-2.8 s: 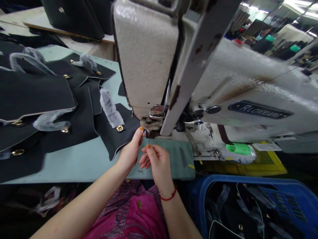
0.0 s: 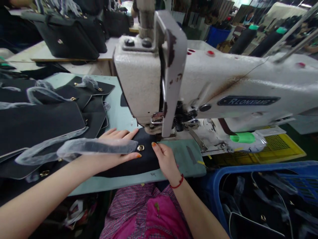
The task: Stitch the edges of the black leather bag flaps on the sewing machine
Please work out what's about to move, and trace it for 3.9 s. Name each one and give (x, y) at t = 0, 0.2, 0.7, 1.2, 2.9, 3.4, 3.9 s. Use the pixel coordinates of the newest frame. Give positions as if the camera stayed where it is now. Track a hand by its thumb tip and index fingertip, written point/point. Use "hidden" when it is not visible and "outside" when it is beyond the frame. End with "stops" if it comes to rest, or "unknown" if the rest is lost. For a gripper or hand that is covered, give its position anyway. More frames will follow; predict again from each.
black leather bag flap with plastic-wrapped handle: (112, 161) (102, 164) (110, 158) (114, 160) (106, 147) (107, 145) (108, 142)
right hand: (153, 144)/(156, 154) (151, 142)/(147, 147) (153, 144)/(154, 155) (156, 160)/(155, 171) (153, 144)/(147, 159) (151, 140)/(145, 150) (152, 139)/(145, 151)

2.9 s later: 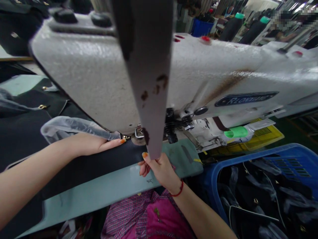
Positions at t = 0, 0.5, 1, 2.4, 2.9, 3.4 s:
black leather bag flap with plastic-wrapped handle: (89, 163) (89, 162) (88, 160) hidden (84, 168) (108, 187)
right hand: (145, 153)/(141, 170) (142, 148)/(136, 159) (143, 146)/(137, 160) (142, 153)/(139, 168) (142, 160)/(139, 176) (154, 156)/(151, 165)

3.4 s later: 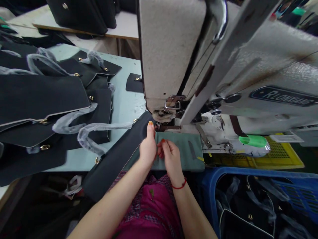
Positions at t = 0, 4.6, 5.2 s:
black leather bag flap with plastic-wrapped handle: (119, 154) (122, 187) (137, 191)
left hand: (152, 124)/(159, 135) (118, 161)/(110, 142) (141, 166)/(133, 142)

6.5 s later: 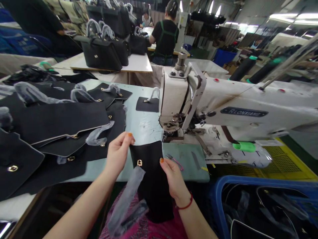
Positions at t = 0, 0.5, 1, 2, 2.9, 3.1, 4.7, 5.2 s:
black leather bag flap with plastic-wrapped handle: (152, 181) (139, 176) (135, 162) (146, 125) stops
black leather bag flap with plastic-wrapped handle: (102, 141) (102, 141) (102, 141) (130, 166) (140, 165) (140, 164) (132, 236) (116, 213)
left hand: (129, 135)/(129, 145) (121, 162)/(124, 159) (111, 154)/(119, 150) (101, 204)/(110, 189) (134, 177)/(133, 171) (133, 176)/(132, 169) unknown
right hand: (161, 160)/(159, 169) (152, 161)/(148, 158) (144, 150)/(143, 147) (142, 164)/(142, 156) (157, 170)/(155, 176) (152, 182)/(152, 172) (169, 201)/(174, 213) (181, 170)/(167, 165)

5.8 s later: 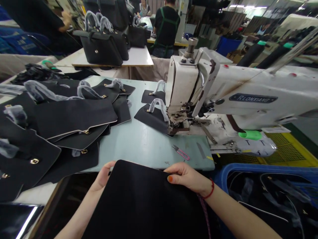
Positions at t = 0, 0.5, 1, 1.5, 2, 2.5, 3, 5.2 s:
black leather bag flap with plastic-wrapped handle: (147, 202) (147, 201) (154, 203) (156, 199) (155, 200) (154, 198) (150, 198) (141, 169)
left hand: (122, 179)/(118, 167) (122, 182)/(125, 175) (130, 184)/(130, 182) (134, 174)/(131, 181) (140, 178)/(139, 184) (142, 177)/(141, 182) (142, 175)/(139, 188) (145, 208)/(148, 200)
right hand: (169, 180)/(159, 180) (169, 179)/(163, 180) (163, 183)/(152, 183) (165, 176)/(157, 182) (157, 173)/(150, 180) (154, 171)/(147, 174) (155, 170)/(149, 175) (162, 187)/(160, 198)

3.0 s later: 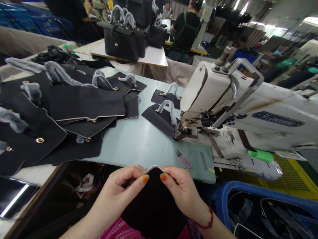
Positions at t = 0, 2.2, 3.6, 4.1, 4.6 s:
black leather bag flap with plastic-wrapped handle: (153, 204) (141, 169) (164, 113) (166, 125) (165, 125)
left hand: (147, 177)/(142, 190) (139, 210)/(142, 203) (172, 123)/(167, 120) (175, 119)/(171, 116) (171, 122)/(169, 122)
right hand: (162, 175)/(154, 179) (160, 192)/(155, 203) (177, 134)/(173, 144) (179, 131)/(173, 141) (179, 131)/(173, 142)

